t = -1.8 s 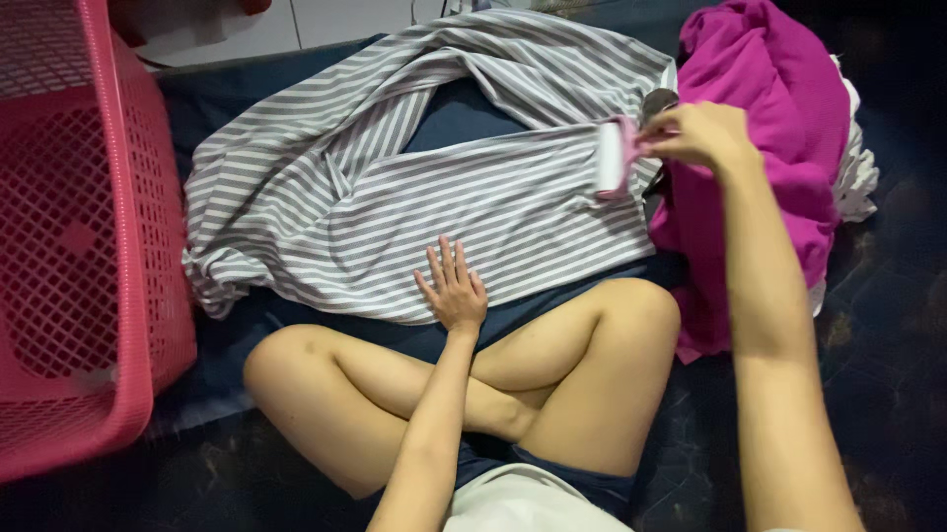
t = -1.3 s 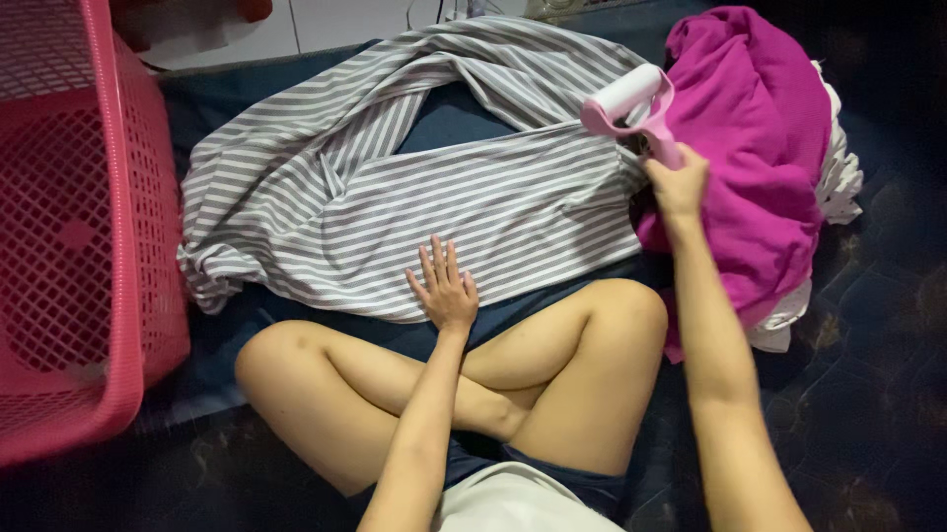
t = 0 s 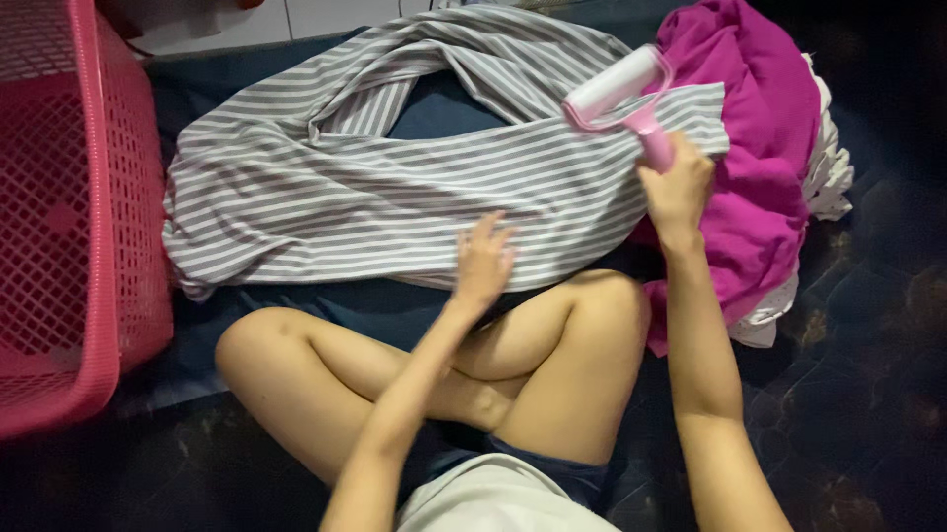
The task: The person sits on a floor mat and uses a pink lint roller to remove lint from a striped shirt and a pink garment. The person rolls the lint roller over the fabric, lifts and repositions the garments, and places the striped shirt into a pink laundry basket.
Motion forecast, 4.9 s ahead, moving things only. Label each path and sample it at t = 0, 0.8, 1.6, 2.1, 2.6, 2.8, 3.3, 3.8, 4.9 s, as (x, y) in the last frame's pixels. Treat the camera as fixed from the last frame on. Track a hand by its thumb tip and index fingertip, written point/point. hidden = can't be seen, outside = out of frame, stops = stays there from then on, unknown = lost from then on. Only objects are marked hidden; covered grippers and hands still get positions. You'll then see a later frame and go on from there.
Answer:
pink lint roller: (627, 103) (560, 96) (641, 168) (691, 182) (718, 73) (624, 125) (643, 164) (728, 172) (517, 238)
gray and white striped garment: (429, 174) (428, 174) (430, 173) (410, 177) (395, 160) (403, 168) (413, 174) stops
left hand: (514, 254)/(515, 230) (382, 284)/(367, 228) (409, 263)/(411, 245) (311, 272)/(287, 247) (232, 248)/(206, 208) (300, 291)/(297, 262) (352, 264)/(338, 260) (362, 295)/(356, 228) (347, 277)/(345, 224)
right hand: (640, 161)/(661, 135) (569, 138)/(589, 115) (611, 208)/(618, 195) (635, 230)/(647, 196) (634, 144)/(665, 96) (626, 177)/(618, 170) (616, 205)/(630, 186) (666, 215)/(707, 211) (543, 244)/(535, 225)

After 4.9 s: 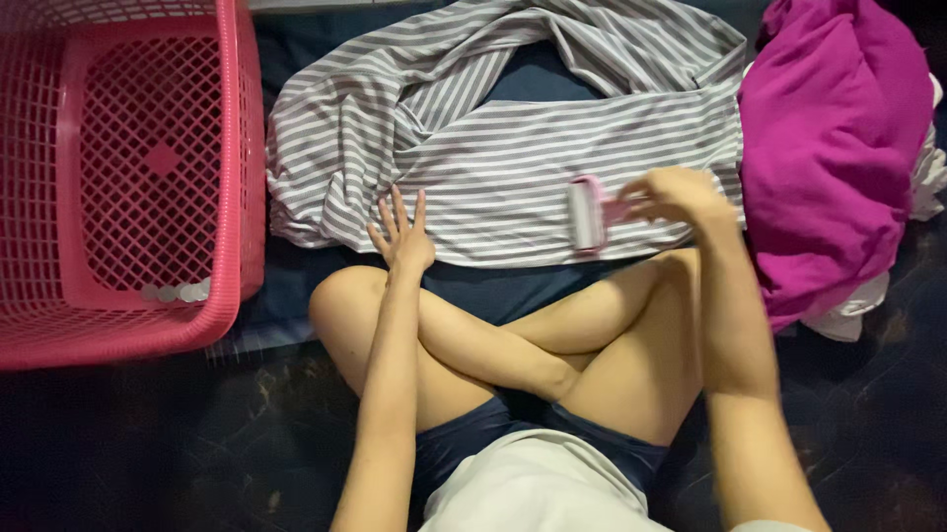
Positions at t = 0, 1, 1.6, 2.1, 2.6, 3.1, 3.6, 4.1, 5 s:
pink lint roller: (599, 213) (585, 232) (566, 235) (594, 214) (528, 189) (695, 180) (566, 109) (584, 209) (537, 247)
left hand: (418, 243)/(421, 189) (420, 215)/(419, 194) (448, 225)/(435, 192) (435, 232)/(428, 194) (449, 218)/(411, 184) (501, 248)/(518, 215) (503, 267)/(527, 239) (492, 229)/(464, 174) (494, 247)/(448, 177)
right hand: (628, 220)/(618, 201) (625, 248)/(616, 231) (597, 243)/(584, 226) (616, 225)/(617, 210) (553, 190)/(546, 177) (739, 194)/(735, 178) (574, 128)/(587, 114) (578, 250)/(600, 223) (534, 294)/(546, 266)

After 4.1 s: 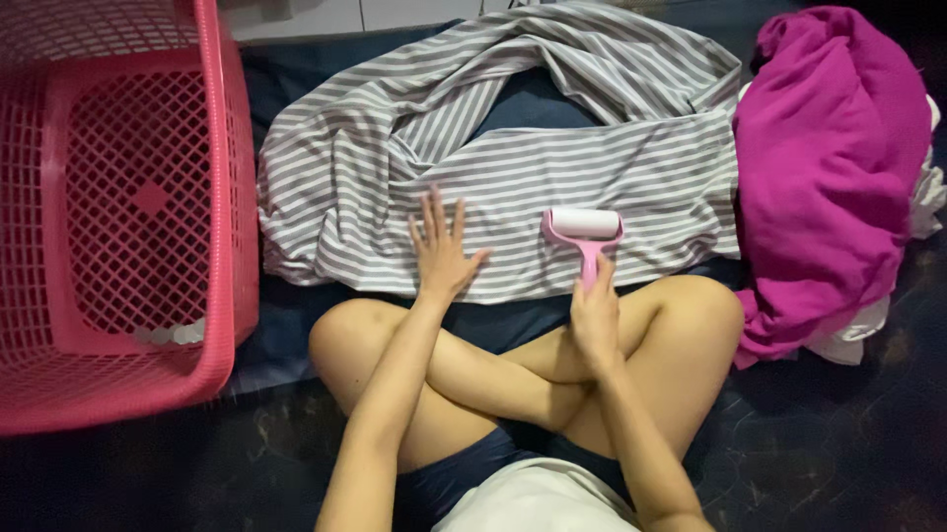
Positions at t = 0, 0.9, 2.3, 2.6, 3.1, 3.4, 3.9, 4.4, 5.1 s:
pink lint roller: (584, 236) (538, 275) (516, 110) (528, 266) (518, 124) (573, 216) (585, 136) (578, 287) (579, 182)
left hand: (492, 255)/(463, 201) (494, 272)/(447, 203) (489, 280)/(445, 205) (488, 279)/(446, 201) (485, 284)/(447, 203) (488, 283)/(447, 202) (487, 283)/(446, 202) (485, 281)/(444, 200) (481, 243)/(448, 197)
right hand: (580, 278)/(601, 250) (536, 322)/(547, 293) (524, 171)/(531, 123) (521, 331)/(533, 285) (526, 179)/(536, 131) (558, 276)/(581, 235) (579, 190)/(595, 148) (560, 329)/(590, 298) (618, 212)/(609, 190)

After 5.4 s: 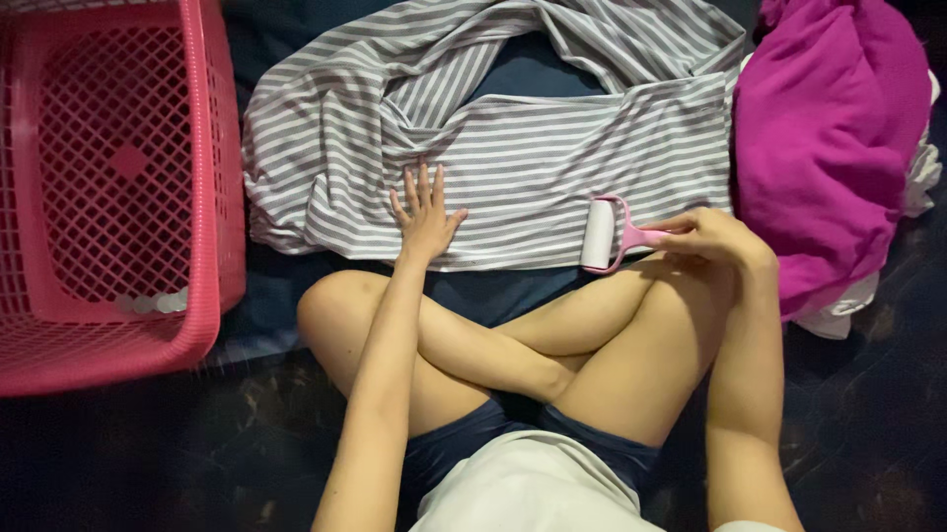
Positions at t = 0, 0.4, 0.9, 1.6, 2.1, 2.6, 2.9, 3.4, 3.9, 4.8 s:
pink lint roller: (613, 235) (456, 250) (672, 197) (654, 146) (929, 102) (667, 199) (611, 159) (613, 163) (536, 105) (483, 99)
gray and white striped garment: (484, 136) (484, 136) (484, 136) (487, 137) (551, 160) stops
left hand: (468, 212)/(438, 167) (433, 192)/(432, 167) (454, 199)/(437, 169) (457, 207)/(453, 174) (570, 216)/(578, 195) (517, 209)/(501, 168) (464, 259)/(427, 189) (474, 252)/(435, 183) (473, 268)/(450, 191) (473, 261)/(435, 182)
right hand: (650, 242)/(645, 231) (500, 253)/(485, 237) (711, 221)/(715, 219) (677, 198)/(683, 177) (906, 198)/(942, 166) (673, 248)/(689, 211) (606, 191)/(618, 166) (613, 218)/(637, 184) (532, 145)/(541, 112) (493, 140)/(500, 117)

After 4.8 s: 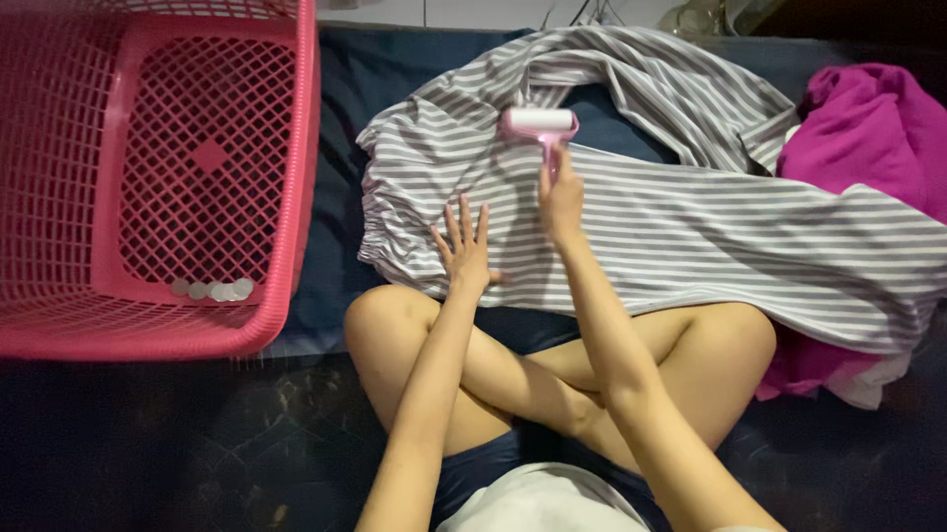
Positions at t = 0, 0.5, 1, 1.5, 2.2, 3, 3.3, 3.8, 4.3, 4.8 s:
pink lint roller: (542, 129) (542, 291) (515, 113) (503, 281) (466, 198) (426, 141) (442, 205) (409, 163) (435, 119) (490, 251)
gray and white striped garment: (610, 189) (610, 189) (610, 189) (610, 189) (610, 189) (591, 189) (596, 184) stops
left hand: (508, 282)/(482, 202) (497, 277)/(475, 204) (480, 266)/(474, 208) (402, 250)/(401, 216) (414, 242)/(396, 209) (400, 230)/(392, 219) (387, 223)/(385, 212) (388, 227)/(383, 214) (388, 230)/(391, 217) (379, 230)/(380, 210)
right hand: (546, 168)/(555, 147) (544, 337)/(555, 312) (520, 142)/(529, 121) (515, 319)/(517, 297) (488, 242)/(495, 226) (455, 149)/(459, 143) (474, 234)/(477, 220) (422, 195)/(429, 172) (468, 142)/(466, 137) (529, 259)/(511, 246)

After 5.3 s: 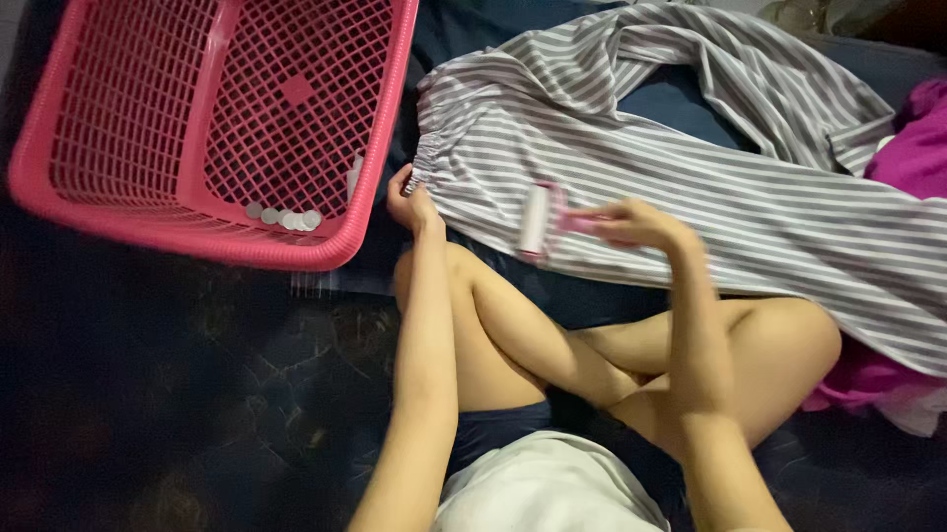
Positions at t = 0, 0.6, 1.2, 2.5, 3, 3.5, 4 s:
pink lint roller: (547, 222) (484, 213) (482, 216) (614, 253) (546, 261) (727, 275) (561, 235)
left hand: (423, 183)/(410, 166) (427, 189)/(417, 182) (435, 183)/(415, 161) (479, 195)/(487, 194) (478, 190)/(480, 190) (485, 186)/(482, 185) (512, 199)/(514, 169)
right hand: (586, 230)/(571, 217) (517, 228)/(506, 209) (511, 233)/(504, 216) (654, 266)/(641, 246) (584, 277)/(572, 257) (769, 289)/(764, 275) (592, 255)/(588, 235)

